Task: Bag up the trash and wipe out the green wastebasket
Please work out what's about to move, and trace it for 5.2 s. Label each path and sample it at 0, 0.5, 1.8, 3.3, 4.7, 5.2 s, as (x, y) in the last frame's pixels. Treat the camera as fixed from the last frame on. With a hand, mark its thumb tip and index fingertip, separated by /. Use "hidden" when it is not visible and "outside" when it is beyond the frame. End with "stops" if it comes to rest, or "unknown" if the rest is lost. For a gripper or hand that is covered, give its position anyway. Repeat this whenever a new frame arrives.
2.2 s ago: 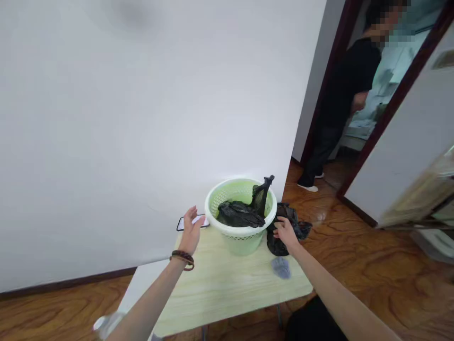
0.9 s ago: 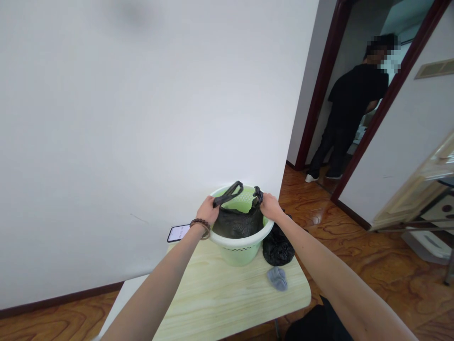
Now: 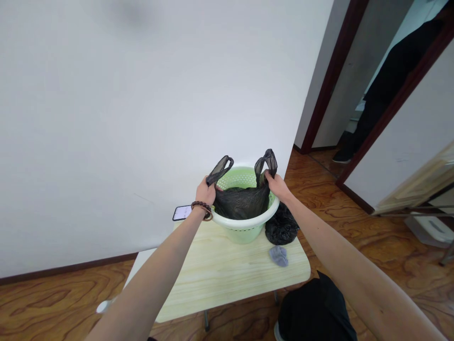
filled black trash bag: (241, 203) (240, 207) (238, 202) (242, 197) (215, 223) (226, 233)
left hand: (213, 183)/(217, 184) (211, 181)/(216, 192) (213, 173)/(219, 178) (201, 146)/(209, 155) (175, 179)/(182, 189) (204, 210)/(204, 211)
right hand: (266, 171)/(263, 179) (266, 178)/(260, 172) (260, 173)/(262, 183) (269, 138)/(264, 152) (225, 166)/(229, 176) (232, 188)/(230, 196)

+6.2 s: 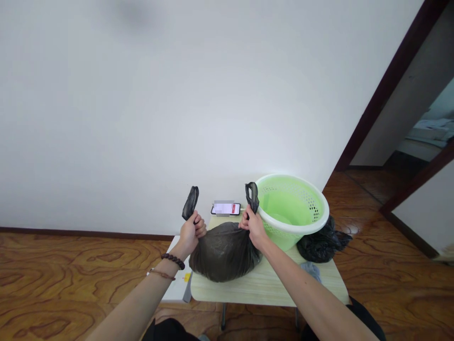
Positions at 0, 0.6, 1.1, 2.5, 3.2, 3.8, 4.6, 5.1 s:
filled black trash bag: (225, 253) (226, 257) (231, 261) (227, 256) (224, 257) (225, 262) (229, 260) (231, 263)
left hand: (199, 213)/(198, 224) (214, 218)/(212, 225) (209, 219)/(213, 220) (209, 223)/(207, 228) (206, 220)/(204, 226) (228, 243)/(232, 231) (244, 237)/(239, 211) (242, 223)/(248, 235)
right hand: (249, 206)/(247, 218) (247, 201)/(244, 212) (243, 222)/(245, 213) (245, 210)/(241, 220) unknown

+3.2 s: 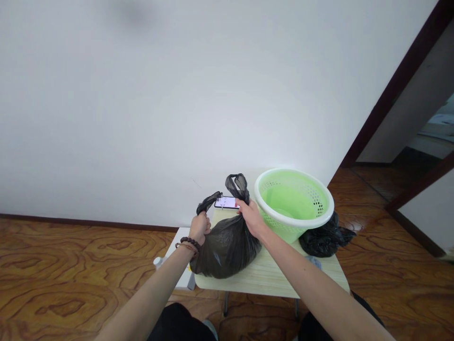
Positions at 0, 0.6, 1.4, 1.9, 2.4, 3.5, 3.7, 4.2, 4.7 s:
filled black trash bag: (226, 247) (228, 252) (231, 250) (233, 253) (233, 255) (232, 257) (234, 254) stops
left hand: (208, 211)/(206, 217) (231, 234)/(235, 223) (247, 229)/(241, 204) (244, 215)/(250, 227) (249, 223)/(247, 230) (241, 224)/(243, 220) (232, 219)/(241, 215) (229, 215)/(231, 215) (232, 220)/(231, 216)

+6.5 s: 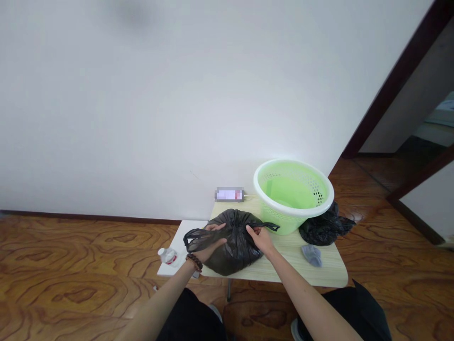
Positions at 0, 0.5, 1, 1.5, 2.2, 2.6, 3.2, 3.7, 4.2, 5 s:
left hand: (225, 238)/(225, 226) (216, 212)/(220, 211) (212, 215)/(214, 221) (206, 217)/(213, 216) (215, 217)/(219, 222) (216, 215)/(221, 221) (219, 231)/(222, 229) (216, 221)/(218, 225) (221, 218)/(220, 223) (211, 223)/(213, 226)
right hand: (249, 228)/(249, 231) (240, 213)/(233, 213) (246, 210)/(246, 216) (246, 224)/(244, 218) (242, 215)/(242, 222) (245, 219)/(244, 223) (247, 220)/(239, 225) (249, 216)/(248, 224) (242, 219)/(242, 226) (247, 227)/(242, 229)

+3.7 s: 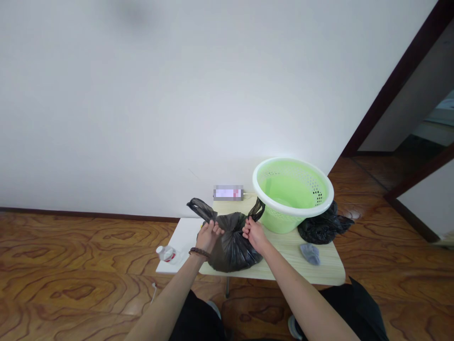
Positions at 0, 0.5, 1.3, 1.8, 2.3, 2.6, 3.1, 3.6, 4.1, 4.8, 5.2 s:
left hand: (215, 221)/(216, 226) (219, 218)/(219, 223) (209, 223)/(212, 227) (210, 221)/(214, 223) (215, 218)/(218, 222) (217, 217)/(219, 221) (221, 216)/(222, 221) (220, 215)/(221, 221) (219, 215)/(218, 220) (220, 216)/(218, 221) (227, 231)/(227, 226)
right hand: (248, 216)/(246, 224) (241, 220)/(240, 227) (246, 227)/(241, 230) (240, 203)/(239, 216) (244, 213)/(242, 227) (242, 209)/(238, 222) (241, 208)/(238, 222) (245, 209)/(245, 223) (246, 207)/(249, 221) (243, 209)/(244, 224) (225, 211)/(230, 223)

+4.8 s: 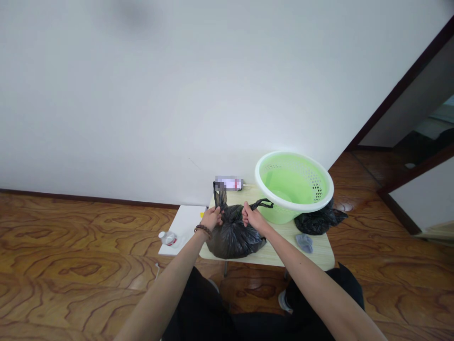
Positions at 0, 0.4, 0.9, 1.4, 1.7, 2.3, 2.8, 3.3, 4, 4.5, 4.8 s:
left hand: (223, 207)/(221, 212) (229, 222)/(230, 217) (235, 218)/(231, 224) (232, 214)/(228, 227) (232, 214)/(231, 224) (237, 224)/(236, 223) (232, 225)/(238, 225) (232, 220)/(236, 216) (227, 218)/(229, 218) (228, 222)/(236, 215) (229, 221)/(238, 214)
right hand: (246, 202)/(246, 216) (230, 204)/(233, 215) (234, 225)/(230, 201) (237, 219)/(241, 220) (236, 219)/(241, 225) (239, 243)/(244, 250) (240, 215)/(232, 213) (238, 217)/(235, 220) (236, 219)/(231, 215) (236, 218)/(232, 219) (236, 219)/(234, 220)

